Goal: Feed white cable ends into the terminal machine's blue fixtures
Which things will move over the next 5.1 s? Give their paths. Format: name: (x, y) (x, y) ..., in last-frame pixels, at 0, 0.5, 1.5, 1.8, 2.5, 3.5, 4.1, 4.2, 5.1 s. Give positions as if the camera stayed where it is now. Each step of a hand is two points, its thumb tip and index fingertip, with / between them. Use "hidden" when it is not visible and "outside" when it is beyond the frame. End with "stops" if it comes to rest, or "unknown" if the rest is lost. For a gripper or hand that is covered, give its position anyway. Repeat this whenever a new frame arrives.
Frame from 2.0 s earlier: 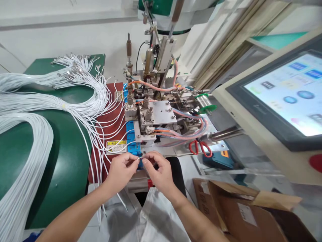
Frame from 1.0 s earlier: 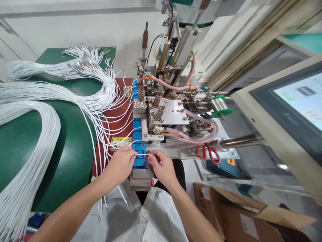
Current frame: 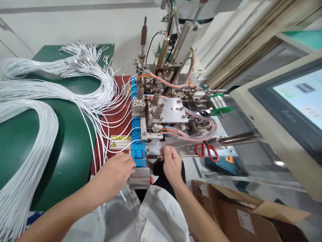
white cable: (108, 165) (116, 158) (119, 153) (117, 154) (117, 154) (115, 153) stops
left hand: (131, 171)/(135, 169) (143, 159)/(146, 161) (146, 156)/(147, 160) (143, 158)/(146, 161) (143, 157)/(145, 149) (133, 154)/(137, 157) stops
right hand: (166, 147)/(160, 152) (167, 158)/(156, 157) (152, 155)/(149, 158) (150, 156)/(149, 160) (150, 155)/(148, 157) (149, 153)/(148, 156) (149, 153)/(148, 157) (150, 152)/(149, 157) (157, 146)/(154, 153)

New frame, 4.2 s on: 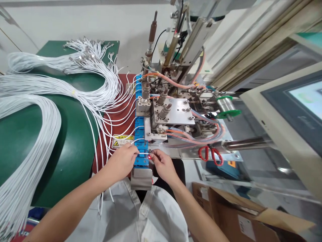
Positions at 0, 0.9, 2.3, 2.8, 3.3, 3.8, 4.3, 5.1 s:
white cable: (116, 153) (116, 153) (134, 145) stops
left hand: (135, 153)/(139, 156) (136, 154)/(139, 157) (153, 161)/(156, 162) (150, 159)/(152, 162) (151, 158)/(151, 163) (149, 156)/(150, 159) (148, 161)/(152, 164) (149, 158)/(151, 149)
right hand: (153, 153)/(152, 157) (161, 147)/(157, 154) (160, 161)/(158, 160) (156, 158)/(155, 161) (156, 157)/(154, 160) (156, 157)/(154, 159) (156, 160)/(155, 163) (153, 155)/(152, 157)

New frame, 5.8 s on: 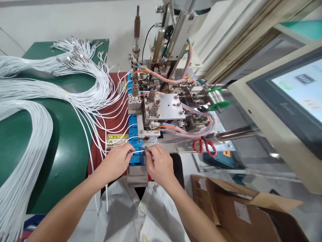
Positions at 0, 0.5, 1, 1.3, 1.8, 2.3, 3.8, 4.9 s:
white cable: (111, 154) (108, 154) (107, 154) (124, 144) stops
white cable: hidden hidden hidden hidden (106, 167) (107, 161) (108, 153) (107, 152)
left hand: (131, 152)/(135, 154) (130, 152)/(134, 154) (130, 153)/(133, 154) (125, 161)/(132, 159) (108, 176)/(106, 184) (142, 161)/(145, 159) (138, 158)/(141, 160) (132, 153)/(136, 153)
right hand: (149, 152)/(146, 154) (147, 148)/(147, 153) (147, 145)/(150, 155) (161, 143)/(158, 152) (167, 148)/(163, 159) (155, 162)/(151, 161) (146, 156)/(146, 162) (148, 152)/(146, 155)

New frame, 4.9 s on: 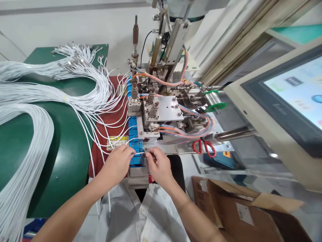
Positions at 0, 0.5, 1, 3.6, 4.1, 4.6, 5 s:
white cable: (108, 154) (107, 154) (107, 154) (132, 150) (112, 151) (114, 151) (111, 155)
right hand: (148, 153)/(146, 156) (148, 153)/(146, 156) (146, 147)/(149, 157) (150, 155)/(148, 155) (149, 157)/(147, 158) (148, 155)/(147, 160) (149, 159)/(148, 163)

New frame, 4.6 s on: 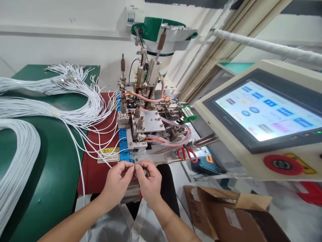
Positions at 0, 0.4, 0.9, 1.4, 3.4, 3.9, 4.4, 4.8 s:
white cable: (106, 163) (102, 167) (101, 168) (100, 168) (108, 161) stops
white cable: (80, 167) (80, 167) (80, 167) (80, 167) (80, 167) (88, 176) (99, 165) (101, 170)
left hand: (133, 166)/(136, 168) (133, 171)/(136, 175) (132, 169)/(134, 172) (132, 168)/(135, 170) (121, 197)/(122, 201) (112, 198)/(115, 204) (138, 174)/(142, 163) (139, 171)/(143, 171)
right hand: (138, 165)/(137, 169) (139, 168)/(138, 172) (137, 167)/(137, 174) (137, 165)/(136, 169) (154, 156)/(151, 167) (153, 163)/(149, 172) (148, 167)/(146, 167) (146, 167)/(143, 169)

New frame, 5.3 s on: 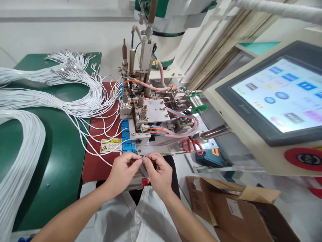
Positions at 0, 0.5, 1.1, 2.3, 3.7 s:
white cable: (101, 158) (102, 155) (102, 155) (96, 162) (88, 164)
left hand: (140, 159)/(141, 161) (140, 158)/(140, 161) (140, 158)/(139, 160) (137, 159)/(139, 153) (125, 153)/(130, 155)
right hand: (146, 158)/(144, 161) (144, 156)/(143, 160) (144, 157)/(142, 159) (141, 156)/(140, 159) (138, 148)/(139, 156)

